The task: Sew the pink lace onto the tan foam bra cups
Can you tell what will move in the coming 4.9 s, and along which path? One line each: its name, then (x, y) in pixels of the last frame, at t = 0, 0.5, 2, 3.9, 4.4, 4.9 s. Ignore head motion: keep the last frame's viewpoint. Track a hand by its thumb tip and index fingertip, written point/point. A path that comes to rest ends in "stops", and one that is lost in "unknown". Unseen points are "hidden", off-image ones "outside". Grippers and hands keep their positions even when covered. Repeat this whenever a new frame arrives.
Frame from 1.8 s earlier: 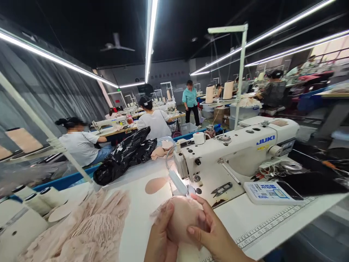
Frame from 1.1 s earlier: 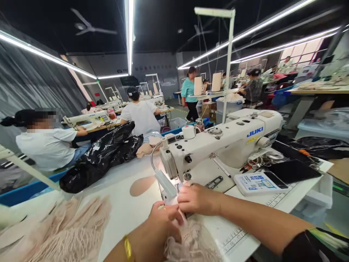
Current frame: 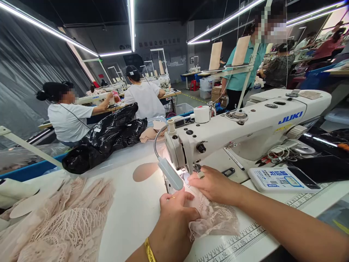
pink lace piece with foam cup: (209, 213) (199, 206) (189, 193) (184, 191) stops
left hand: (201, 230)/(202, 229) (183, 213)/(187, 220) (170, 205)/(173, 204) (169, 197)/(177, 199) stops
right hand: (202, 184)/(197, 190) (200, 185)/(199, 194) (203, 181)/(197, 185) (194, 182)/(192, 188) (196, 183)/(196, 190) (197, 177)/(195, 183)

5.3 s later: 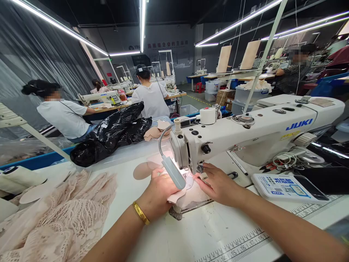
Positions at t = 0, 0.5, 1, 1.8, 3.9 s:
pink lace piece with foam cup: (184, 191) (185, 193) (178, 185) (173, 180) (146, 195)
left hand: (174, 194)/(180, 196) (173, 199)/(182, 196) (184, 208)/(188, 211) (163, 176)/(172, 176) (169, 214)/(165, 221)
right hand: (199, 178)/(203, 188) (197, 182)/(195, 186) (202, 198)/(202, 206) (197, 184)/(193, 189) (186, 198)/(176, 197)

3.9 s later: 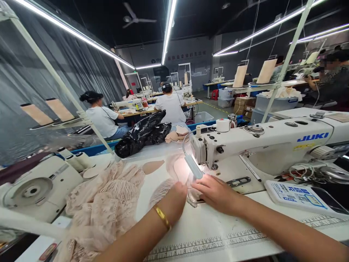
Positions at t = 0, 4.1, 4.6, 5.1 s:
thick stack of tan foam cups: hidden (160, 161) (189, 201) (190, 200)
left hand: (187, 198)/(184, 203) (162, 154)/(162, 149) (179, 198)/(174, 176) (170, 197)/(175, 180)
right hand: (201, 189)/(193, 187) (193, 196)/(189, 189) (207, 199)/(201, 191) (210, 202)/(207, 201)

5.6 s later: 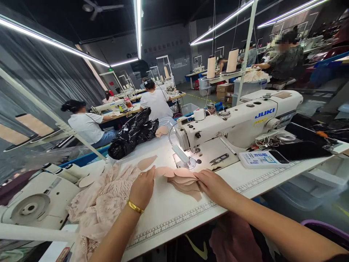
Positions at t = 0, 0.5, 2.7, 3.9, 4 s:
thick stack of tan foam cups: (182, 180) (187, 182) hidden (192, 186) (192, 186)
left hand: (148, 178)/(155, 168) (171, 180)/(175, 178) (155, 157)/(162, 146) (149, 220)/(157, 209) (148, 220)/(156, 209)

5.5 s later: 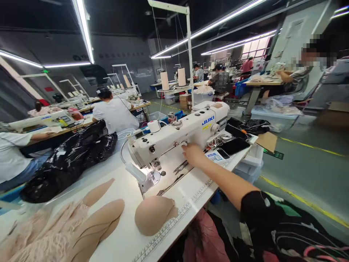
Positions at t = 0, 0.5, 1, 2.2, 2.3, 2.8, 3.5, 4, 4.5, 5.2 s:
thick stack of tan foam cups: (154, 214) (154, 214) outside outside outside outside outside outside outside outside
white marking pen: (184, 148) (184, 200) outside (201, 237) (200, 240) (201, 248) (200, 259) (201, 257) outside (200, 260)
right hand: (181, 155)/(181, 151) (175, 193)/(171, 193) outside (193, 237)/(195, 250) (191, 239)/(194, 252) (194, 247)/outside (190, 259)/outside outside outside outside

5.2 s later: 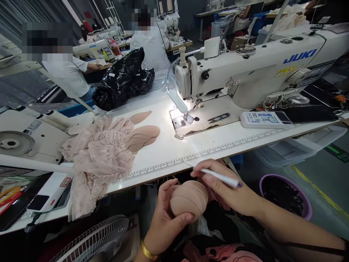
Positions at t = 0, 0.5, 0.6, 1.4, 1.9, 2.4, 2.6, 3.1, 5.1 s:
thick stack of tan foam cups: (189, 200) (177, 185) (175, 187) (178, 192) (181, 193) (182, 194) (182, 194) (182, 193) (124, 117)
white marking pen: (217, 176) (210, 180) (202, 190) (215, 159) (214, 161) (210, 165) (214, 163) (212, 169) (218, 149)
left hand: (190, 215)/(176, 181) (157, 190)/(180, 173) (157, 186)/(174, 174) (165, 200)/(166, 178) (174, 203)/(170, 176) (178, 206)/(173, 176) (178, 205)/(173, 176) (179, 205)/(173, 175) (133, 111)/(126, 107)
right hand: (203, 182)/(196, 176) (189, 199)/(195, 174) (188, 204)/(190, 178) (211, 155)/(206, 162) (210, 156)/(206, 166) (206, 161)/(204, 173) (207, 161)/(205, 172) (206, 166)/(204, 178) (213, 143)/(211, 160)

